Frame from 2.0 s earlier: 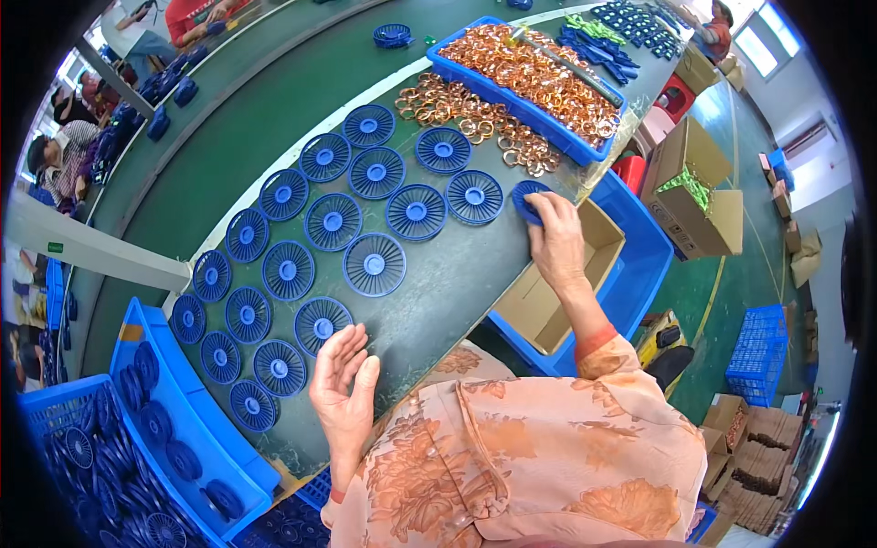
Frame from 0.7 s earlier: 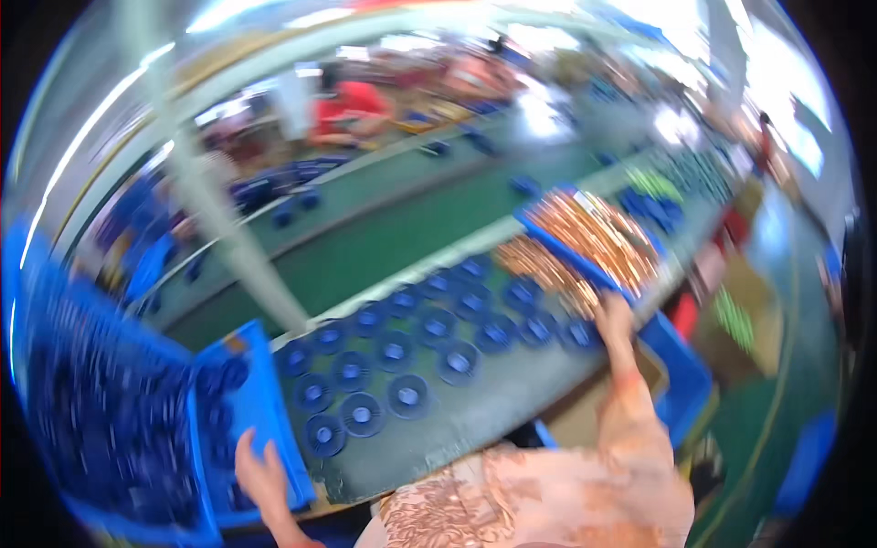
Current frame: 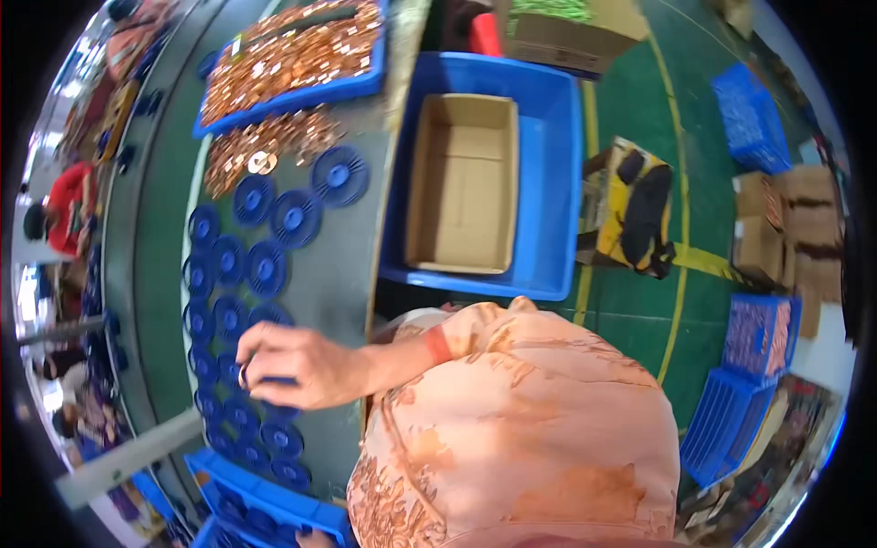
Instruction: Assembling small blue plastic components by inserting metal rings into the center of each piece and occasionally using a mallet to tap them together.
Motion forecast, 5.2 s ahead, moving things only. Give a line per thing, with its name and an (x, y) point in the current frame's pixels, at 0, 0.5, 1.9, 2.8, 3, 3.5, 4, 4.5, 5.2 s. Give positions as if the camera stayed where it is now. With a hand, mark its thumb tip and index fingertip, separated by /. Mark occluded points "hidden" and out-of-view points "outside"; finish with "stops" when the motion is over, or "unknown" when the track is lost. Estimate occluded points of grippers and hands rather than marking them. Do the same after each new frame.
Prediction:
round blue plastic fan grille: hidden hidden (264, 446) (308, 418) (310, 381) (306, 279) stops
round blue plastic fan grille: hidden hidden (323, 532) (323, 532) (323, 532) (323, 532) (323, 532) (335, 524) (275, 467)
small copper-colored metal ring: (244, 374) (262, 381) (274, 434) (316, 412) hidden hidden hidden hidden hidden
left hand: (309, 521)/(295, 515) (290, 541)/(282, 544) (289, 436)/(272, 424) (313, 416)/(302, 404) (322, 407)/(296, 388) (314, 418)/(287, 407) (294, 448)/(269, 445) (342, 514)/(326, 527) (277, 486)/(272, 473)
right hand: (258, 390)/(259, 385) (266, 394)/(242, 375) (283, 432)/(263, 435) (318, 420)/(296, 404) (323, 379)/(310, 365) (323, 264)/(305, 251) (357, 100)/(351, 99) (316, 103)/(322, 108) (272, 367)/(265, 366)

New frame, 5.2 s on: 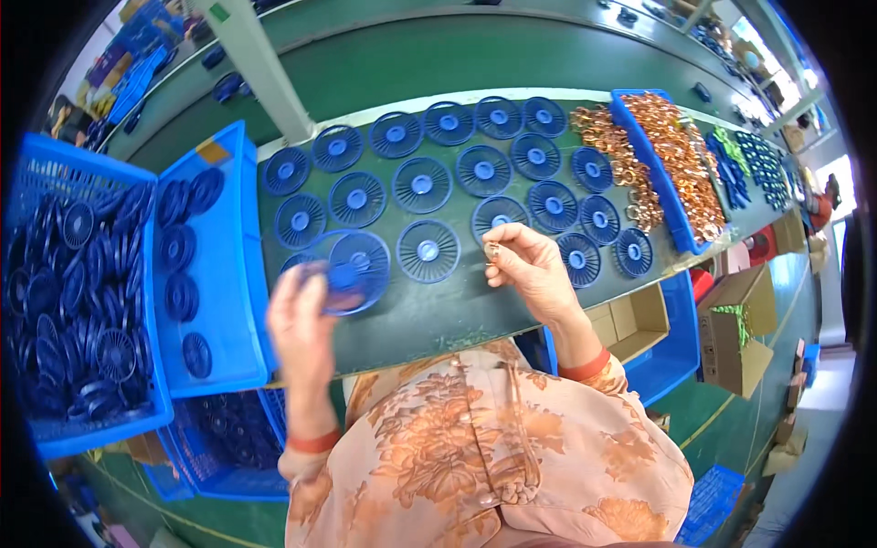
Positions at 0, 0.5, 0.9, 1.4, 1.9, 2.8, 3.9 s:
round blue plastic fan grille: (343, 273) (420, 272) (417, 273) (422, 276) (428, 277) (458, 328) hidden
small copper-colored metal ring: (492, 249) (451, 272) (422, 272) (423, 276) (428, 275) (459, 332) hidden
left hand: (311, 280)/(317, 264) (394, 271)/(406, 268) (404, 282)/(403, 258) (410, 284)/(411, 264) (415, 285)/(415, 265) (453, 327)/(450, 305) outside
right hand: (495, 249)/(486, 238) (453, 288)/(448, 255) (429, 282)/(424, 260) (429, 287)/(426, 265) (432, 285)/(431, 265) (459, 321)/(450, 298) (581, 296)/(605, 268)

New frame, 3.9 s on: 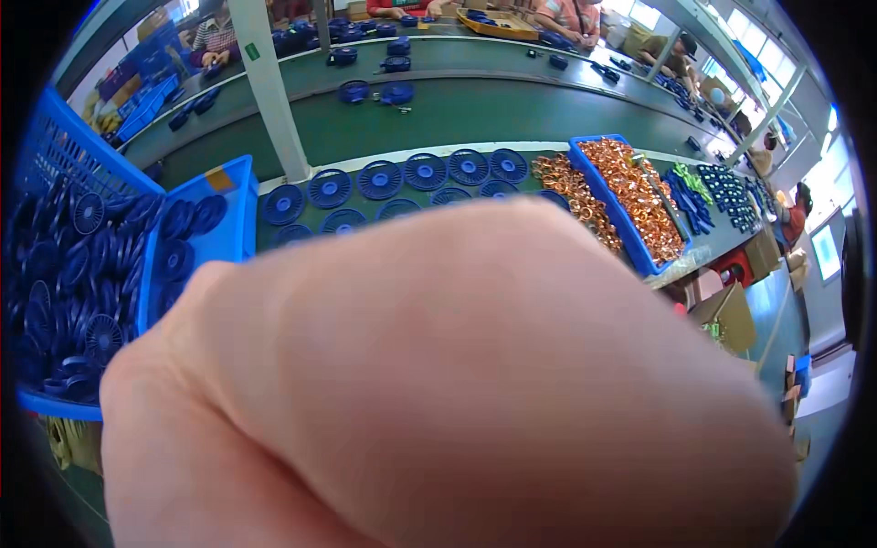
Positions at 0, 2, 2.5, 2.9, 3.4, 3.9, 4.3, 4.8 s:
round blue plastic fan grille: hidden hidden hidden hidden hidden (163, 302) (169, 321) (242, 285)
left hand: (521, 447)/(488, 460) (600, 500)/(590, 485) outside unknown

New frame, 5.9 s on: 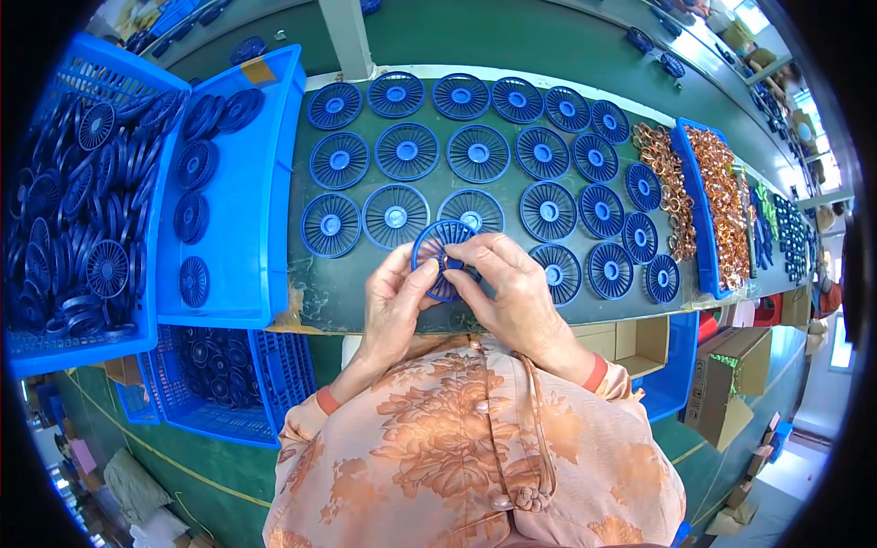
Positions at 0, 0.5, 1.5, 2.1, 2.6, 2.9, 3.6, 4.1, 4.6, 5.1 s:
round blue plastic fan grille: (447, 260) (465, 306) (479, 284) stops
round blue plastic fan grille: (193, 282) (193, 282) (193, 282) (192, 286) (202, 275) (252, 259) (429, 261) (430, 288) (436, 302) (404, 296)
small copper-colored metal ring: hidden hidden hidden hidden (616, 226) (536, 248) (441, 260) hidden hidden hidden
left hand: (426, 262)/(438, 249) (444, 303)/(452, 287) (484, 327)/(490, 302) (199, 257)/(181, 254) (203, 248)/(180, 253) (220, 247)/(217, 250) (401, 249)/(421, 241) (412, 262)/(430, 262) (409, 315)/(411, 290) (420, 329)/(416, 302)
right hand: (454, 276)/(454, 251) (460, 329)/(456, 306) (672, 214)/(678, 201) (694, 202)/(689, 198) (633, 224)/(617, 217) (535, 248)/(526, 235) (449, 276)/(444, 242) (447, 296)/(435, 280) (537, 265)/(548, 247) (668, 204)/(669, 205)

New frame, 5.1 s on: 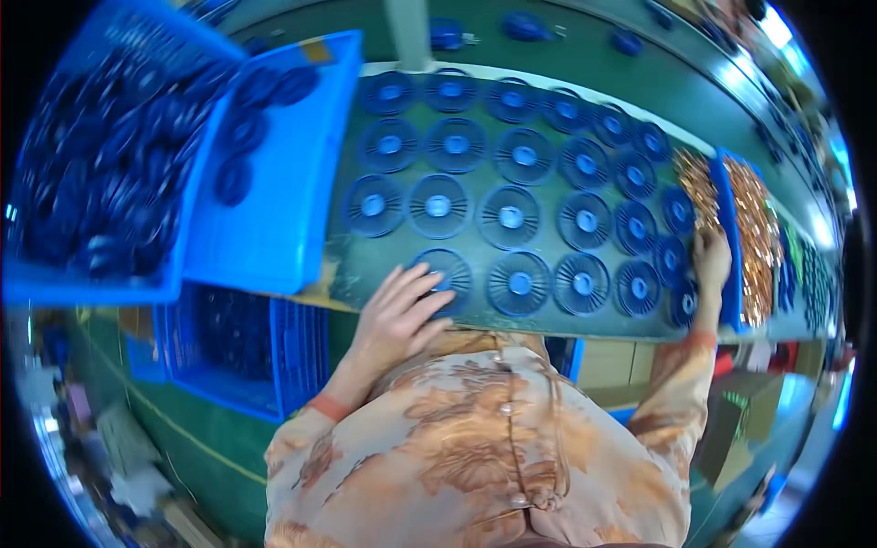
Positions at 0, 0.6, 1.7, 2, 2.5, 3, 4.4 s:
round blue plastic fan grille: (233, 179) (227, 191) (425, 234) (428, 240) (440, 246) (438, 253) (468, 263)
small copper-colored metal ring: hidden hidden (479, 230) (448, 239) (441, 246) (441, 251) (458, 264)
left hand: (445, 321)/(446, 294) (250, 197)/(231, 182) (397, 240)/(402, 231) (406, 245)/(415, 223) (430, 256)/(433, 232) (429, 257)/(436, 235) (450, 262)/(445, 244)
right hand: (697, 232)/(699, 233) (704, 221)/(702, 216) (480, 249)/(473, 205) (453, 258)/(451, 219) (451, 258)/(450, 232) (449, 265)/(447, 239) (705, 269)/(713, 259)

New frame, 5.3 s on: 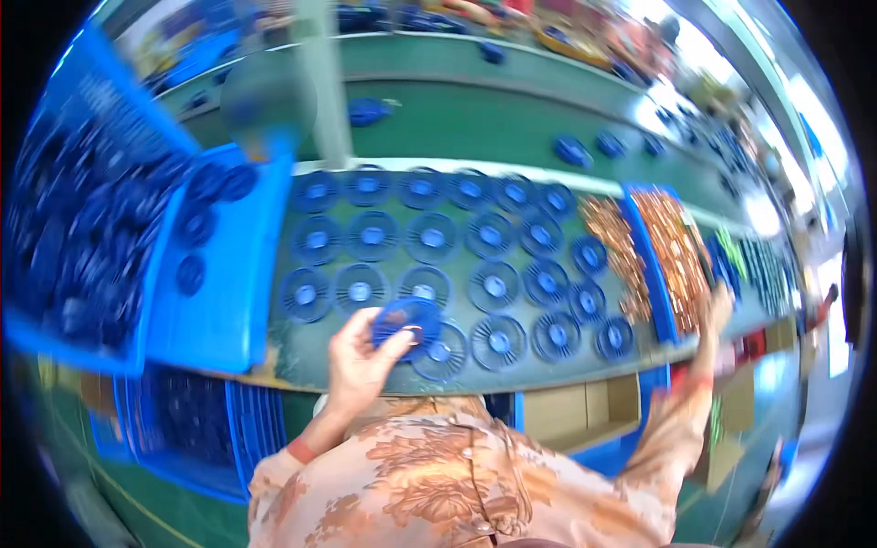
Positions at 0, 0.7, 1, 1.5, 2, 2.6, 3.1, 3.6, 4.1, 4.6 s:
round blue plastic fan grille: (407, 327) (421, 331) (436, 334) (427, 332) (428, 335) (445, 341) (443, 343) (444, 348) (600, 367) (611, 344)
small copper-colored metal ring: (411, 333) (420, 335) (435, 339) (425, 337) (428, 341) (445, 348) (444, 349) (444, 355) hidden hidden
yellow-headed mallet with black grip: (703, 260) (630, 373) (618, 371) (642, 374) (617, 383) (613, 337) (596, 335) (571, 370) (641, 386) (635, 383)
left hand: (405, 336)/(398, 316) (415, 332)/(411, 316) (430, 336)/(424, 320) (422, 335)/(416, 321) (423, 337)/(417, 321) (442, 348)/(434, 329) (436, 347)/(429, 329) (439, 356)/(434, 336) (579, 373)/(600, 365) (574, 380)/(596, 356)
right hand: (704, 285)/(711, 280) (605, 397)/(601, 394) (606, 399)/(612, 392) (614, 405)/(625, 396) (610, 414)/(619, 408) (600, 376)/(611, 356) (593, 375)/(600, 359) (568, 412)/(574, 391) (617, 419)/(622, 403) (613, 417)/(623, 401)

